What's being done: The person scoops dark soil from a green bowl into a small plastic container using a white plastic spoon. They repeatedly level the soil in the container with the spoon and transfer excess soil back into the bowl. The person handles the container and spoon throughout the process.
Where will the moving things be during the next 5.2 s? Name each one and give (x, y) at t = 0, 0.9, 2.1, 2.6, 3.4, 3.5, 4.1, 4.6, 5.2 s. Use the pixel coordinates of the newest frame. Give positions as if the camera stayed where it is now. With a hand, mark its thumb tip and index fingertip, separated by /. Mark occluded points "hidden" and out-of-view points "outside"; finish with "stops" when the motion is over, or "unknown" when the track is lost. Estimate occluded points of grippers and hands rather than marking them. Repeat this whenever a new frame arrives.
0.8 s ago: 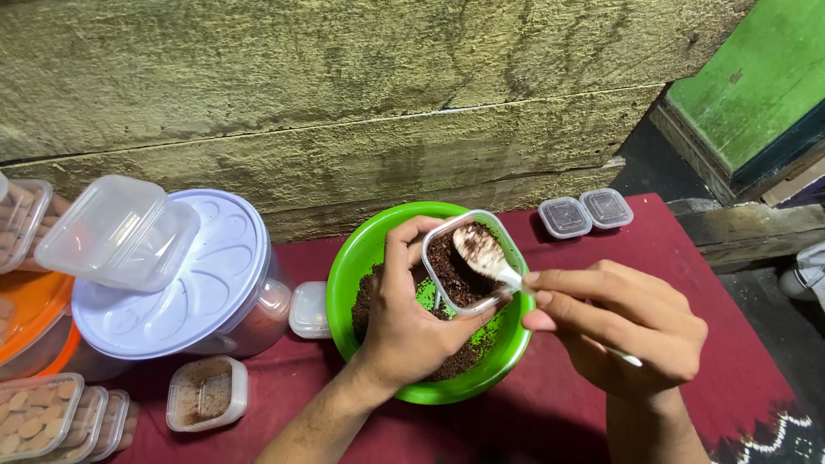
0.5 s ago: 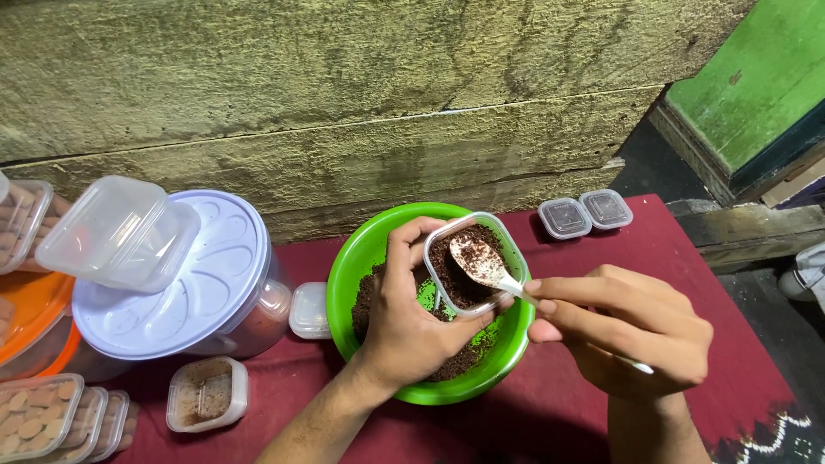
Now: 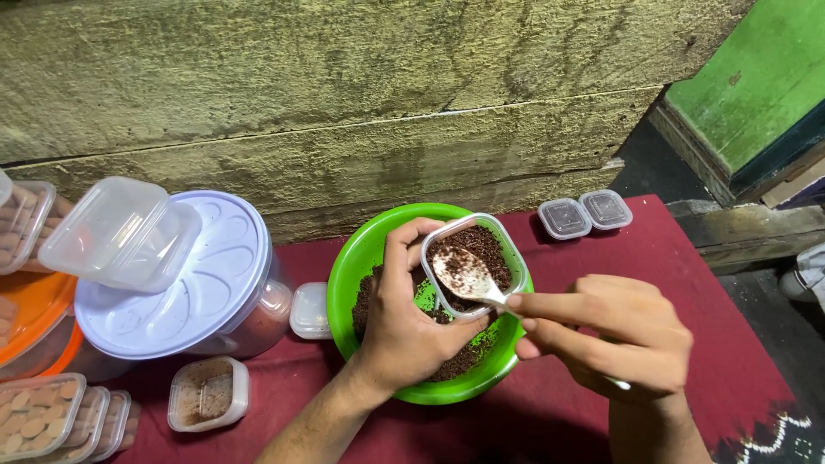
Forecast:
white plastic spoon: (498, 298) (502, 295) (490, 292) (510, 284) (499, 289) (494, 298) (499, 299) (512, 279) (510, 291)
right hand: (517, 350)/(527, 327) (518, 332)/(528, 312) (493, 331)/(509, 316) (509, 326)/(528, 312) (502, 328)/(516, 314) (502, 339)/(518, 323) (514, 340)/(525, 319) (526, 312)/(532, 297) (534, 324)/(537, 303)

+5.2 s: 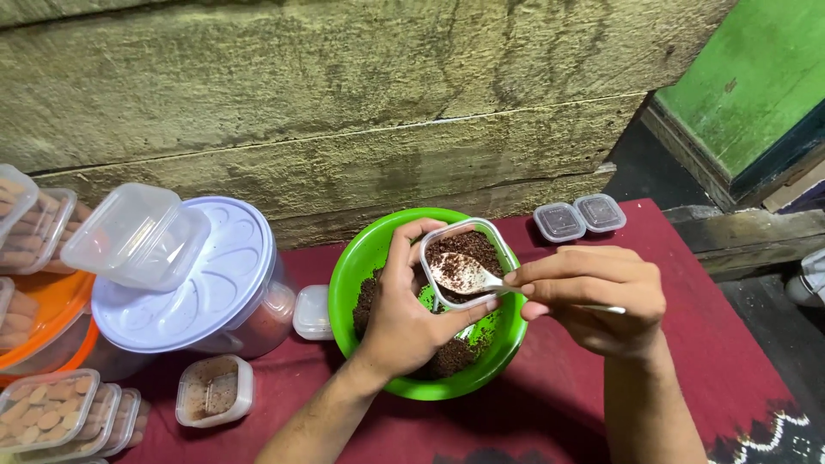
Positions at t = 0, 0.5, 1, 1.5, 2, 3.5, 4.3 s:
small clear square container of dark soil: (468, 263) (429, 318) (344, 433) (356, 427) stops
white plastic spoon: (496, 282) (465, 352) outside outside (364, 456) (374, 446) (376, 443)
left hand: (496, 307)/(447, 231) (446, 354)/(409, 289) (374, 460)/(319, 409) (363, 458)/(336, 400) (369, 461)/(334, 393) stops
right hand: (518, 312)/(521, 293) (474, 367)/(483, 370) outside outside outside outside outside/(386, 462)

